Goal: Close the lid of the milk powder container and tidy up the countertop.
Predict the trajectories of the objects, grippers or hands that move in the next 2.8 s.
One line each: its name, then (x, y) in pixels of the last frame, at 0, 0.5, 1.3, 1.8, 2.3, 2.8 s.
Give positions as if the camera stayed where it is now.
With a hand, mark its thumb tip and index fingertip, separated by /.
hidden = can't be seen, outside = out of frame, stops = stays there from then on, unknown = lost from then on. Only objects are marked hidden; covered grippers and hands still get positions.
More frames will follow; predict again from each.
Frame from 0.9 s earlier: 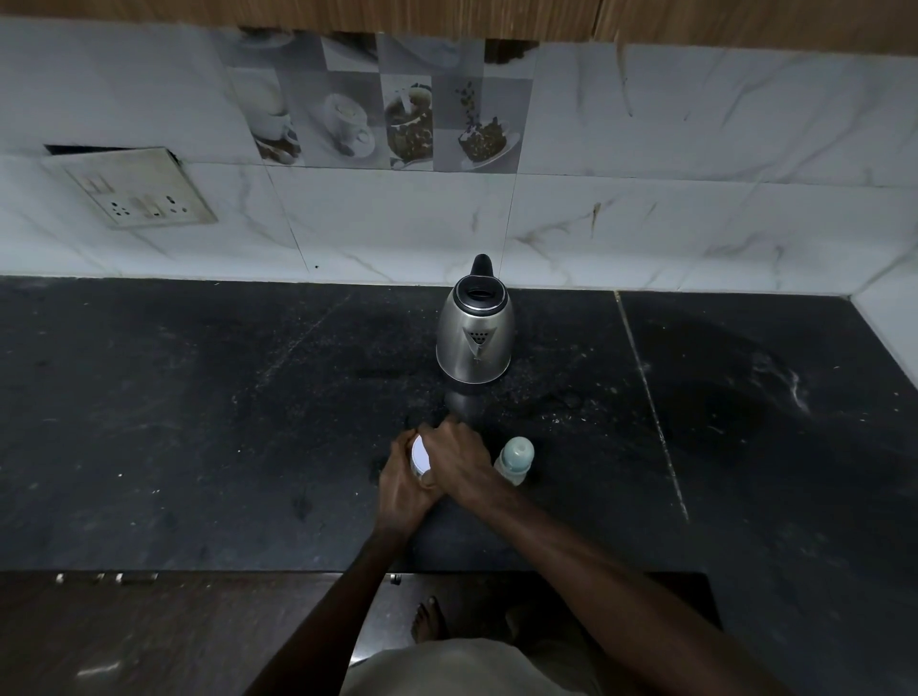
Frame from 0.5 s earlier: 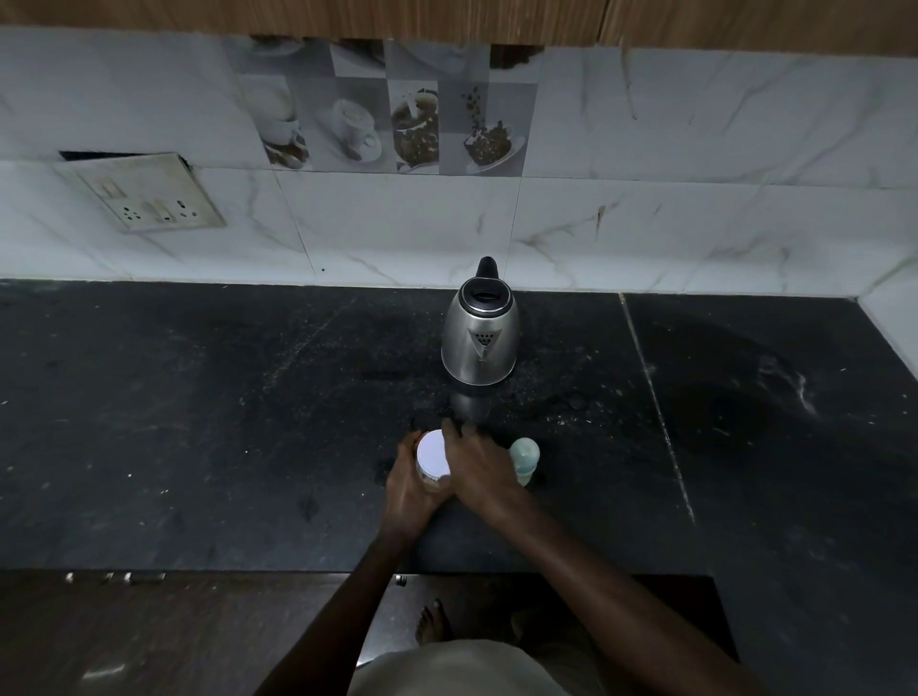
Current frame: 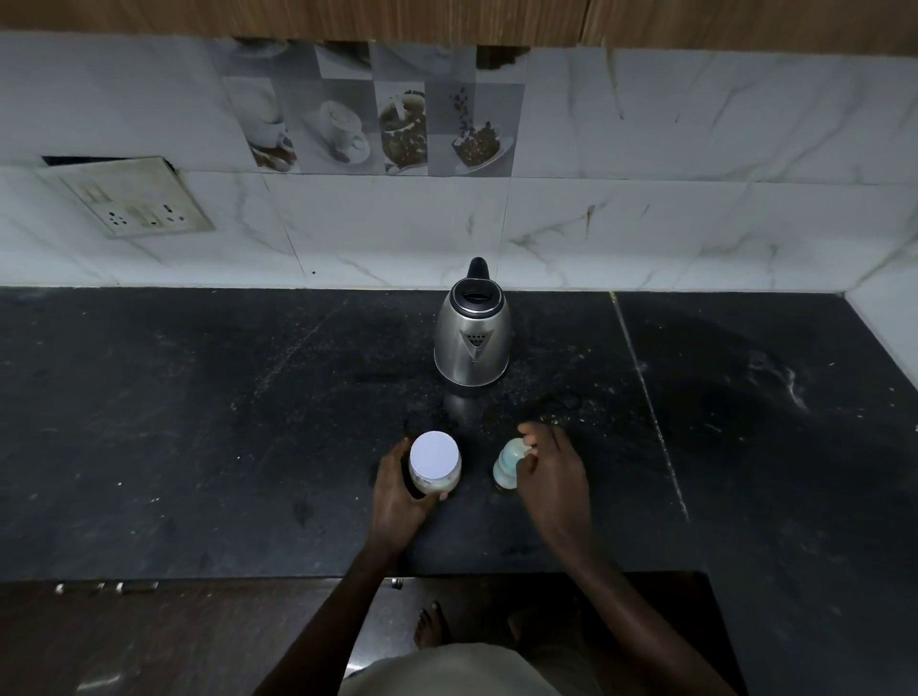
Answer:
milk powder jar with white lid: (435, 462) (441, 420) (453, 395) stops
baby bottle with teal cap: (512, 462) (512, 462) (512, 462) (505, 423) (497, 388) (492, 387)
left hand: (446, 496)/(406, 445) (456, 449)/(432, 413) (453, 441)/(414, 389) (465, 423)/(436, 388) stops
right hand: (531, 464)/(521, 429) (452, 465)/(459, 430) (559, 449)/(551, 410) (498, 448)/(513, 425) (490, 413)/(505, 391) (491, 413)/(503, 391)

